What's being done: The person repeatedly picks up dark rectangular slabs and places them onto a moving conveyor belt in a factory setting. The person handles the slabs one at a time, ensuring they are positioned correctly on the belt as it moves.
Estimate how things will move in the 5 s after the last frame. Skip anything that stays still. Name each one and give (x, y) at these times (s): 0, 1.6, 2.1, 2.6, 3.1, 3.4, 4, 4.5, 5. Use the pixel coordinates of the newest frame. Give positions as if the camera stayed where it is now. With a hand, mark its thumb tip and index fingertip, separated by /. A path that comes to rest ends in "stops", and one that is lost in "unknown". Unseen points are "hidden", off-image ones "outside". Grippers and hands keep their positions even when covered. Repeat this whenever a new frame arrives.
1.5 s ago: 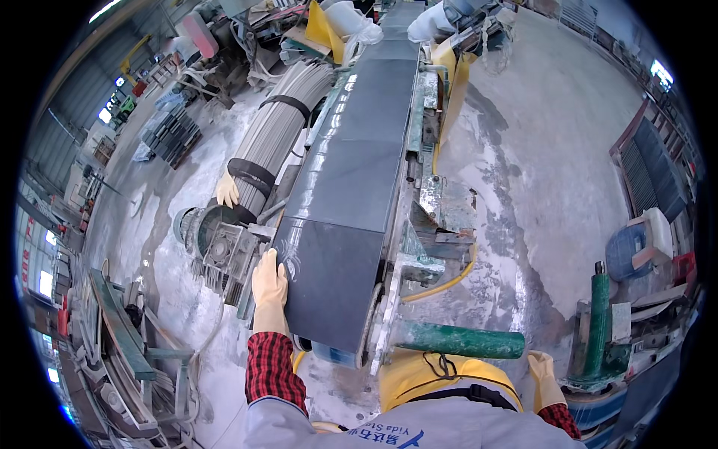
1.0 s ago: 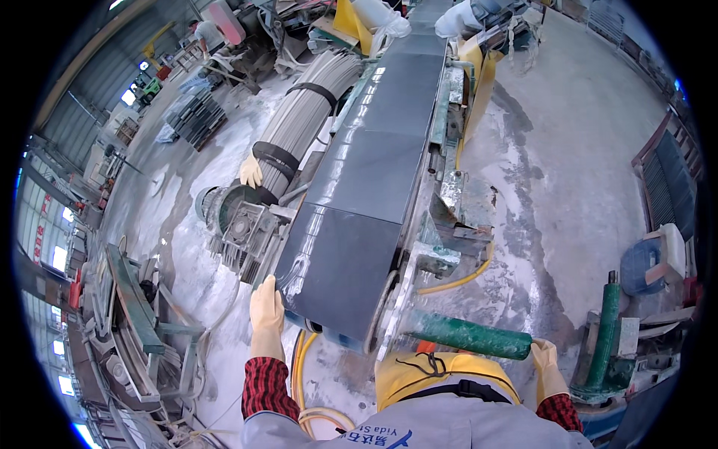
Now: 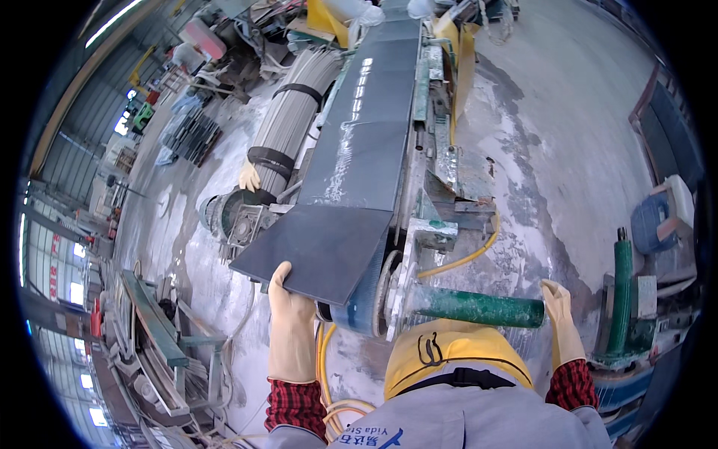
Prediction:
dark gray stone slab: (316, 249) hidden hidden hidden hidden hidden (650, 405) (665, 376) (665, 376)
left hand: (287, 264)/(296, 253) (615, 376)/(610, 371) (629, 376)/(627, 368) (634, 369)/(633, 365) (642, 363)/(640, 353) (634, 338)/(631, 331) (553, 290)/(548, 282) (436, 224)/(432, 207) (387, 208)/(382, 192)
right hand: (544, 288)/(543, 283) (572, 438)/(580, 428) (595, 430)/(597, 425) (605, 425)/(607, 421) (603, 426)/(596, 421) (623, 418)/(625, 413) (607, 426)/(610, 423) (589, 368)/(594, 363) (566, 315)/(565, 309)

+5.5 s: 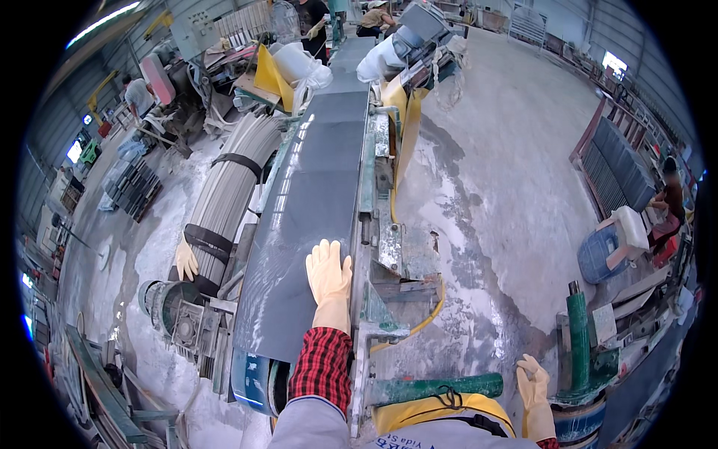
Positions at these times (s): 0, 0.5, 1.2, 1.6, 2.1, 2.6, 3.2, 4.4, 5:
dark gray stone slab: (288, 294) (288, 294) (288, 294) (288, 294) (288, 294) (288, 294) (288, 294) (288, 294) (269, 333)
left hand: (347, 259)/(336, 244) (343, 293)/(338, 276) (335, 358)/(329, 339) (341, 254)/(337, 239) (350, 212)/(345, 198) (351, 192)/(343, 181) (346, 272)/(340, 258) (283, 390)/(263, 383) (241, 361)/(249, 346)
right hand: (519, 370)/(519, 365) (508, 359)/(508, 356) (505, 352)/(504, 349) (499, 342)/(498, 338) (499, 339)/(497, 336) (498, 345)/(496, 340) (493, 343)/(491, 340) (477, 362)/(474, 360) (484, 357)/(481, 354)

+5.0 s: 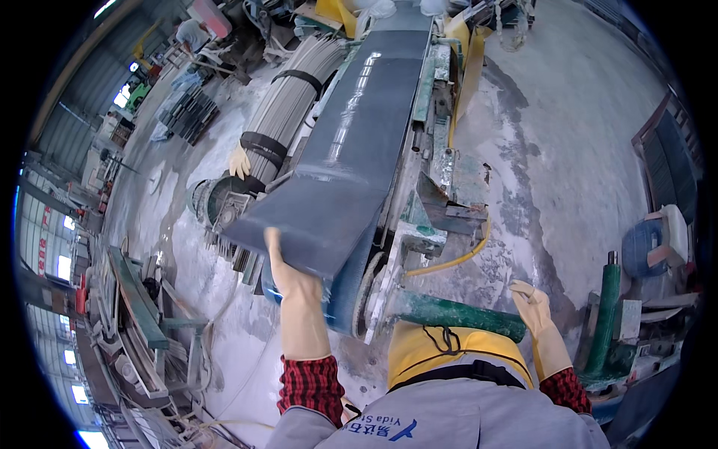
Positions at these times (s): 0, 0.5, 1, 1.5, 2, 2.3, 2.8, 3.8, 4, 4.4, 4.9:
dark gray stone slab: (309, 222) (306, 235) (427, 242) (580, 393) (581, 431) (590, 429) (597, 426) (615, 437) (609, 434) stops
left hand: (274, 240)/(286, 230) (279, 263)/(286, 235) (388, 312)/(411, 265) (595, 374)/(589, 370) (602, 397)/(596, 393) (607, 393)/(602, 392) (609, 391)/(606, 392) (582, 351)/(577, 346) (561, 340)/(555, 332) (523, 325)/(518, 317) (473, 278)/(469, 269)
right hand: (514, 294)/(512, 291) (507, 315)/(503, 310) (545, 308)/(521, 286) (562, 445)/(565, 435) outside outside outside/(559, 448) (579, 448)/(583, 444) (578, 436)/(588, 433) (582, 427)/(594, 426) (570, 447)/(579, 446)

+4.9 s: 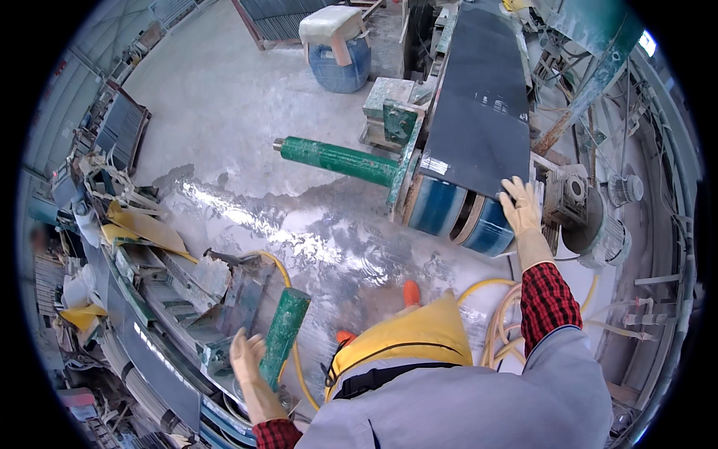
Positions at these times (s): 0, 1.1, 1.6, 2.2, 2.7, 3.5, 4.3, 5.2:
dark gray stone slab: (477, 152) (481, 100) stops
dark gray stone slab: (175, 397) (175, 397) (175, 397) (175, 397) (175, 397) (175, 397) (175, 397) (202, 405)
left hand: (240, 334)/(241, 328) (214, 402)/(200, 400) (218, 403)/(207, 401) (206, 384)/(197, 380) (179, 357)/(168, 356) (187, 370)/(177, 366) (222, 421)/(210, 420) (217, 439)/(209, 439)
right hand: (504, 198)/(507, 182) (367, 262)/(364, 253) (336, 231)/(334, 225) (318, 227)/(316, 223) (346, 240)/(345, 235) (335, 245)/(333, 239) (310, 255)/(310, 250) (301, 251)/(301, 246)

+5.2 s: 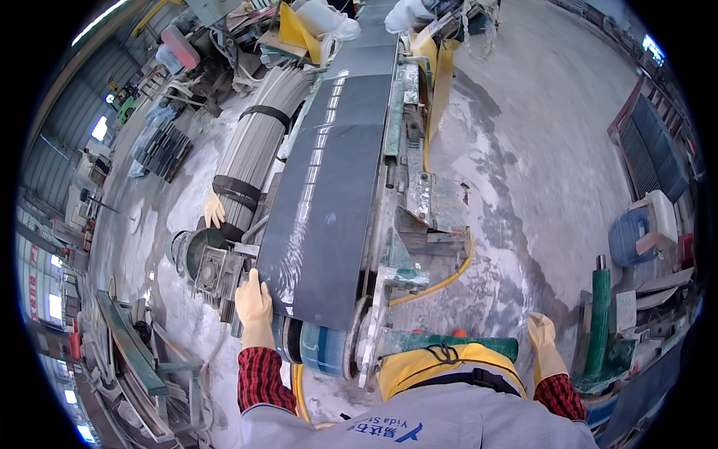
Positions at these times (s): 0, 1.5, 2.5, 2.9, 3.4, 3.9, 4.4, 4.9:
dark gray stone slab: (312, 264) (294, 265) (575, 400) (585, 443) (595, 433) (604, 429) stops
left hand: (263, 285)/(254, 273) (261, 284)/(267, 272) (557, 394)/(560, 372) (590, 401)/(584, 399) (597, 396)/(594, 397) (603, 394)/(599, 394) (604, 386)/(597, 382) (602, 378)/(592, 375)
right hand: (528, 319)/(528, 314) (517, 335)/(516, 332) (567, 416)/(566, 402) outside outside/(545, 447) outside/(553, 444) (552, 447)/(547, 436) (562, 447)/(557, 436)

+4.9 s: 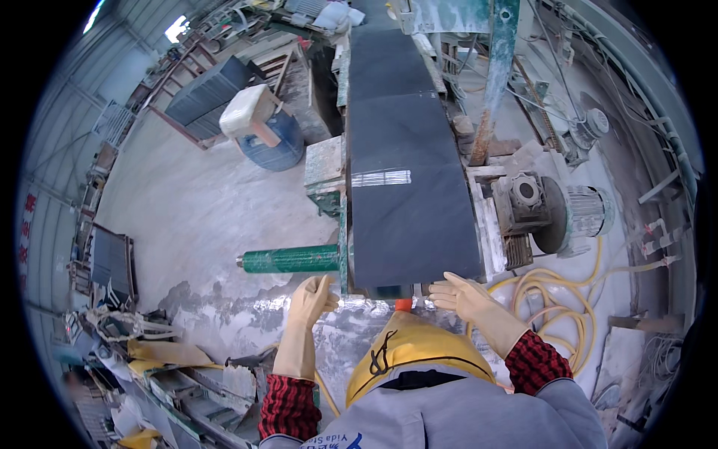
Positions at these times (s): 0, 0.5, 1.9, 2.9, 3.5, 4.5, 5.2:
dark gray stone slab: (413, 224) (396, 221) (396, 221) (396, 221) hidden hidden hidden
left hand: (328, 277)/(333, 282) (257, 390)/(251, 383) outside outside outside outside outside
right hand: (449, 274)/(436, 282) (419, 317)/(409, 323) (338, 333)/(342, 330) (278, 354)/(283, 356) (292, 361)/(291, 364) (304, 339)/(309, 341) (314, 338)/(319, 342)

